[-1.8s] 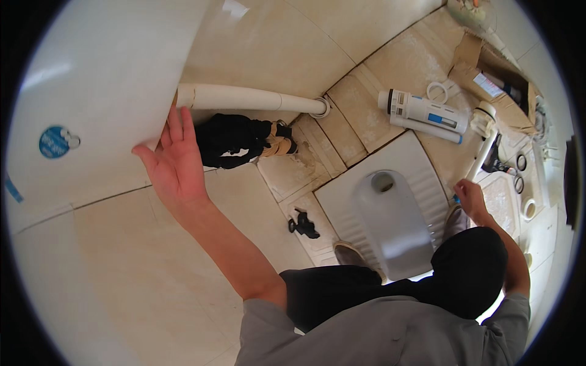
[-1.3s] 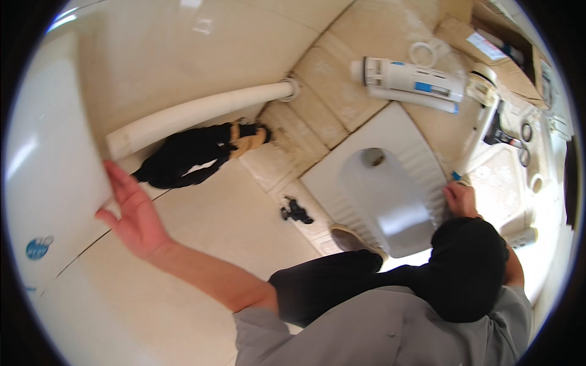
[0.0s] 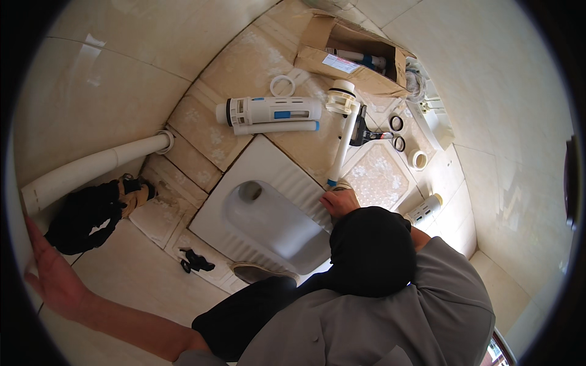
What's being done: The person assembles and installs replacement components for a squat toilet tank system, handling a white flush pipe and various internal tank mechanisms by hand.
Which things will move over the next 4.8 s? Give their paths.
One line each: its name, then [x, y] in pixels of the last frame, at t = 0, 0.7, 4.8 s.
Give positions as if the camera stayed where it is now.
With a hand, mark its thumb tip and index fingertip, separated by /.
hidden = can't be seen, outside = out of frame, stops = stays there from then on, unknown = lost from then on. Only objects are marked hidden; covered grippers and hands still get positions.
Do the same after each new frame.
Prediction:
right hand: [322, 200]/[327, 200] [323, 200]/[327, 200] [94, 251]/[90, 202]

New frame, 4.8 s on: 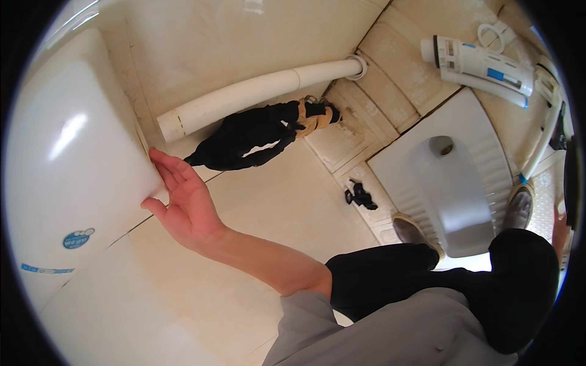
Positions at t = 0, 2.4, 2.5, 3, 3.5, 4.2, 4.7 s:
white plastic toilet tank: [73, 174] [152, 141] [148, 141] [130, 125] [123, 133] [139, 174] [147, 197]
left hand: [146, 199]/[150, 164] [160, 170]/[162, 141] [160, 181]/[162, 148] [151, 194]/[159, 152] [153, 191]/[163, 152] [227, 139]/[247, 129] [175, 185]/[176, 166]

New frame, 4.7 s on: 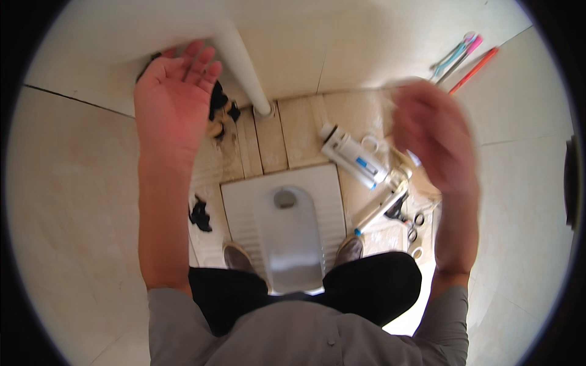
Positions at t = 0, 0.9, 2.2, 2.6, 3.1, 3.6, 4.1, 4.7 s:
white plastic toilet tank: [137, 27] outside hidden hidden outside outside outside outside
white and blue flush valve: [354, 156] [354, 156] [354, 156] [354, 156] [354, 156] [342, 146] stops
left hand: [171, 50]/[183, 41] [155, 26]/[185, 14] [105, 33]/[150, 7] [93, 37]/[139, 12] [81, 44]/[137, 11] [83, 44]/[138, 11] [81, 47]/[134, 14] unknown
right hand: [443, 114]/[400, 100] outside outside outside [350, 96]/[353, 94] [339, 146]/[344, 138] [344, 159]/[350, 141] [347, 162]/[353, 148]

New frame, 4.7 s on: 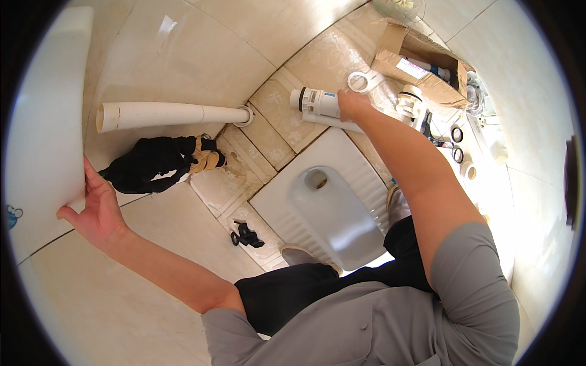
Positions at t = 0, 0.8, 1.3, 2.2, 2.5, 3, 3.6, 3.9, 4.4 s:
white plastic toilet tank: [34, 143] hidden [45, 147] [33, 163] [33, 159] [33, 152] [43, 158] [51, 161] [57, 152]
thin white plastic ring nut: [358, 81] [358, 81] [358, 81] [181, 67] [112, 106] [98, 121] [230, 34] [285, 56] [363, 94]
right hand: [345, 118]/[344, 100] [353, 125]/[353, 101] [332, 124]/[342, 112] [198, 74]/[198, 42] [128, 122]/[135, 75] [118, 134]/[117, 86] [244, 10]/[234, 32] [292, 36]/[293, 50] [365, 89]/[368, 91]

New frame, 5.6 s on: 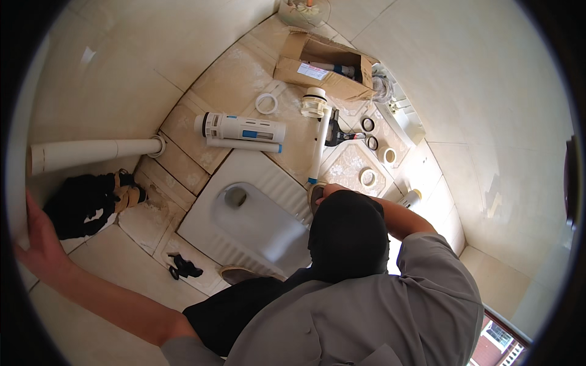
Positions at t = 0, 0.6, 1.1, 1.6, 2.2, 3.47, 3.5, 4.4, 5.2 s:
black rubber sealing ring: [367, 124] [367, 124] [367, 123] [339, 126] [262, 83] [139, 98] [129, 101] [36, 145] [33, 149]
right hand: [317, 206]/[327, 203] [316, 207]/[326, 207] [359, 128]/[368, 115] [340, 129]/[340, 121] [251, 75]/[256, 78] [145, 76]/[137, 86] [134, 78]/[126, 89] [32, 176]/[26, 131] [30, 184]/[24, 142]

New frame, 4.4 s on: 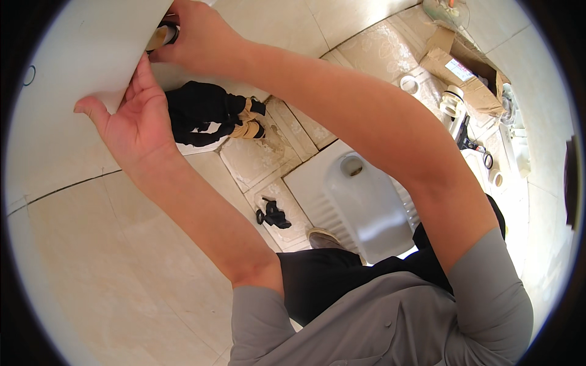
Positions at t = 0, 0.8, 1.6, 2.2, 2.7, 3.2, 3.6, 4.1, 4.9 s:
white plastic toilet tank: [82, 59] [85, 57] [80, 63] [85, 57] [86, 53] [83, 51] [81, 49] [82, 47] [83, 45]
black rubber sealing ring: [165, 35] [158, 39] [155, 42] [158, 39] [152, 44] [147, 57] [149, 56] [151, 50] [152, 49]
right hand: [151, 60]/[155, 18] [145, 66]/[146, 31] [144, 70]/[148, 38] [144, 65]/[143, 34] [142, 68]/[143, 39] [156, 68]/[144, 57] [164, 69]/[138, 61] [169, 64]/[137, 45] [162, 63]/[138, 44]

